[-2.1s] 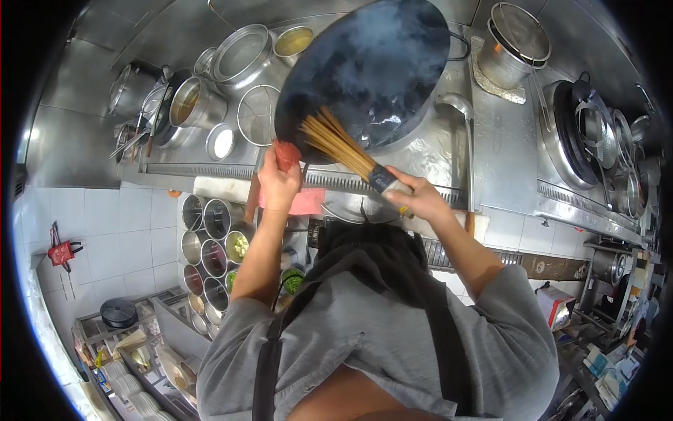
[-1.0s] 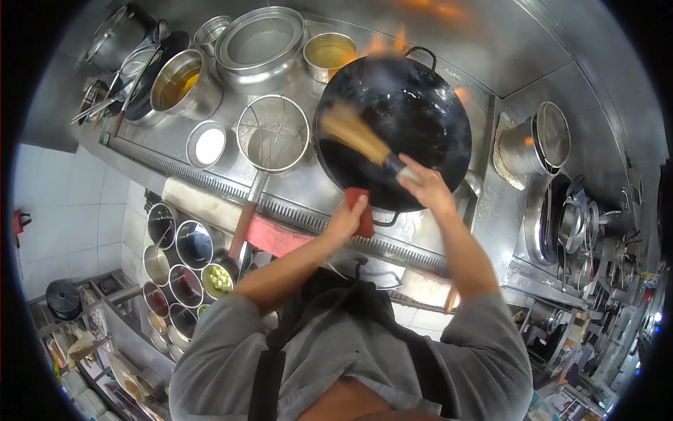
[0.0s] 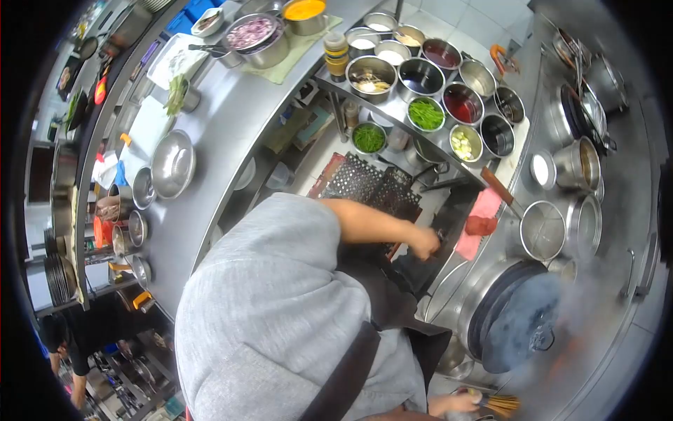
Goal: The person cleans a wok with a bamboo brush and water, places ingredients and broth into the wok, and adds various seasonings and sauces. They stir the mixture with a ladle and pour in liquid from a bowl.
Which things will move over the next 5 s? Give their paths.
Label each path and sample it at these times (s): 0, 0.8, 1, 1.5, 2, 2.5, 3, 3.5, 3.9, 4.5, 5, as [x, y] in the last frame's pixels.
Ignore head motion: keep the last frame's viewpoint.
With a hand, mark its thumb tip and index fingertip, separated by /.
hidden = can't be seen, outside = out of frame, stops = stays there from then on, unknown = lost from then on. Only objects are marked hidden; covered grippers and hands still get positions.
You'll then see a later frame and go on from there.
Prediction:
bamboo wok brush: [492, 402] [466, 370] [459, 360] [438, 334] stops
left hand: [425, 262]/[427, 253] [284, 234]/[304, 229] [281, 227]/[299, 215] [291, 208]/[301, 203] [286, 213]/[289, 209] [270, 221]/[271, 221] [242, 221]/[249, 222] [219, 221]/[229, 224] [232, 216]/[234, 216] unknown
right hand: [482, 395]/[481, 400] [242, 176]/[238, 168] [106, 276]/[99, 275] [347, 225]/[354, 210] [398, 203]/[404, 192] [367, 209]/[371, 200] [365, 226]/[372, 218] [343, 251]/[353, 245] [324, 232]/[334, 223] unknown

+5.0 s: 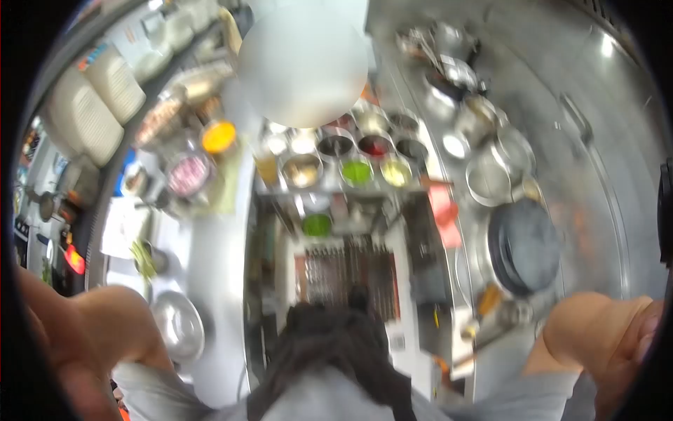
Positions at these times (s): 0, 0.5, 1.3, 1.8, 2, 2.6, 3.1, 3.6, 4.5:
long steel ladle with wooden grip: [494, 335] [506, 332] [509, 332] [520, 336] [522, 332] [556, 183] [537, 153] [577, 254] [449, 254]
right hand: [538, 364]/[561, 344] [481, 256]/[491, 218] [476, 357]/[478, 357] [487, 361]/[495, 361] [491, 358]/[497, 357] [548, 204]/[551, 203] [539, 162]/[538, 163] [568, 274]/[572, 273] [463, 315]/[465, 307]

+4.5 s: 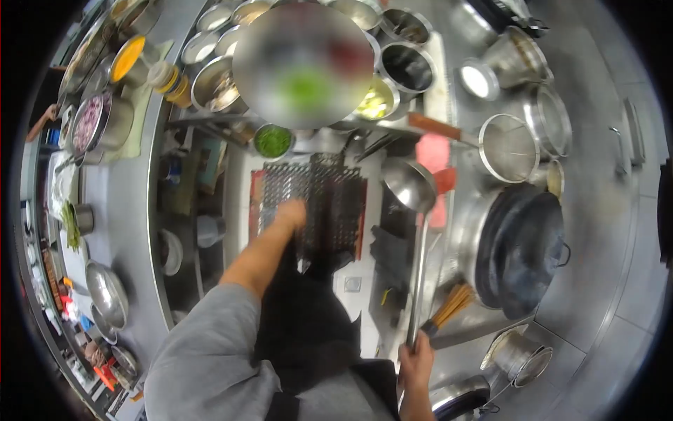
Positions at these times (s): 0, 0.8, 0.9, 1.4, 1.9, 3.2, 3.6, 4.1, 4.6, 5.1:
long steel ladle with wooden grip: [420, 247] [331, 136] [326, 137] [335, 142] [335, 178] [541, 327] [538, 324] [366, 200] [339, 139] [333, 139]
left hand: [300, 213]/[300, 208] [241, 272]/[240, 264] [244, 265]/[243, 258] [238, 253]/[237, 247] [186, 109]/[196, 112] [296, 198]/[294, 195] [199, 181]/[201, 174] [172, 201]/[170, 196] [177, 195]/[177, 189] [178, 196]/[178, 190]
right hand: [405, 346]/[413, 335] [329, 157]/[334, 156] [327, 150]/[328, 151] [345, 158]/[343, 160] [345, 224]/[346, 211] [524, 378]/[524, 360] [473, 376]/[500, 365] [365, 267]/[373, 241] [341, 162]/[345, 154] [338, 144]/[338, 146]

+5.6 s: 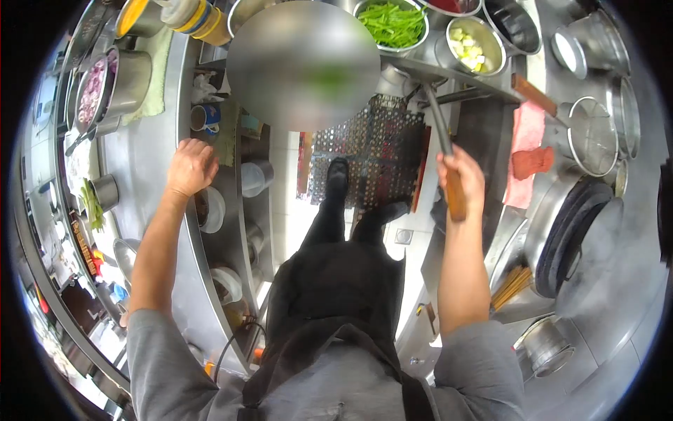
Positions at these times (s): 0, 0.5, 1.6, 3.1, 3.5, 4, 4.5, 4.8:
long steel ladle with wooden grip: [435, 114] [495, 256] [590, 340] [409, 84] [418, 91] [417, 86] [412, 86] [421, 92]
left hand: [213, 160]/[210, 154] [223, 162]/[217, 153] [217, 151]/[205, 125] [201, 141]/[193, 126] stops
right hand: [450, 158]/[447, 145] [512, 345]/[505, 310] [535, 370]/[555, 367] [415, 85]/[413, 88] [427, 99]/[424, 102] [417, 99]/[419, 101] [420, 90]/[420, 94] [432, 108]/[429, 109]

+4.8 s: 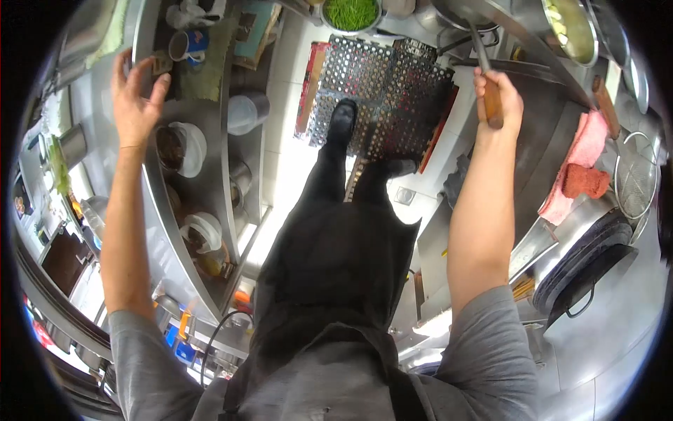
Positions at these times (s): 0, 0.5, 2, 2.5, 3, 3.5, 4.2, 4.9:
long steel ladle with wooden grip: [478, 47] [501, 74] [577, 407] [570, 407] [578, 398] [544, 400] [539, 400] [564, 392]
steel bowl for sliced ingredients: outside outside hidden [639, 324] [608, 341] [610, 341] [611, 342] [596, 361]
left hand: [162, 74]/[152, 56] [145, 67]/[131, 51] unknown
right hand: [489, 71]/[483, 72] [504, 116]/[499, 101] outside outside outside/[550, 415] outside/[518, 407] [502, 420]/[513, 407] [509, 417]/[524, 413]

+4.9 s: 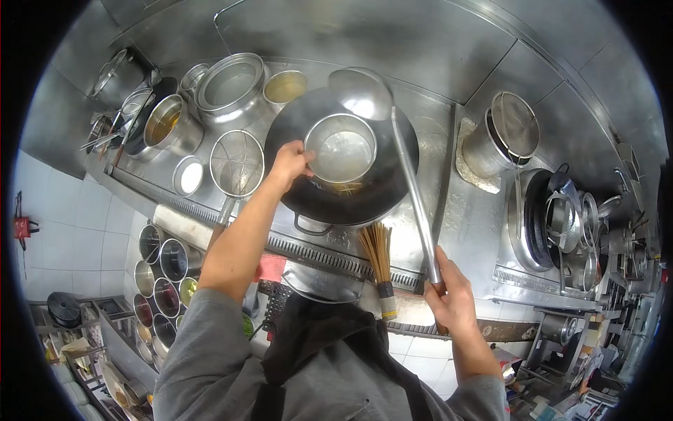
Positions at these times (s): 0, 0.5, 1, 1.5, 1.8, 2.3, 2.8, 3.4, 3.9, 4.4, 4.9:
long steel ladle with wooden grip: [407, 168] [425, 208] [427, 236] [431, 235] [417, 222] [468, 216] [470, 254] [254, 250] [169, 281] [177, 284] [171, 285]
steel bowl for sliced ingredients: [341, 148] [328, 136] [327, 156] [311, 116] [326, 138] [385, 182] [418, 247] [413, 242] stops
yellow-banded squeeze bottle: [183, 388] [183, 388] [183, 388] [183, 388] [183, 388] [183, 388] [183, 388] [183, 388] [183, 388] [182, 387] [162, 389]
left hand: [313, 153]/[306, 159] [311, 118]/[309, 114] [343, 127]/[338, 125] [342, 113]/[337, 109] [358, 140]/[352, 140] [346, 161]/[340, 157] [402, 247]/[398, 245] [231, 299]/[230, 291] [177, 391]/[177, 403] [174, 384]/[172, 393] [153, 388]/[147, 394]
right hand: [431, 286]/[441, 248] [433, 304]/[443, 277] [431, 325]/[442, 301] [437, 320]/[447, 297] [432, 300]/[438, 278] [457, 311]/[471, 292] [446, 330]/[452, 321] [319, 330]/[311, 309] [204, 317]/[196, 298] [207, 314]/[198, 295] [200, 319]/[197, 299]

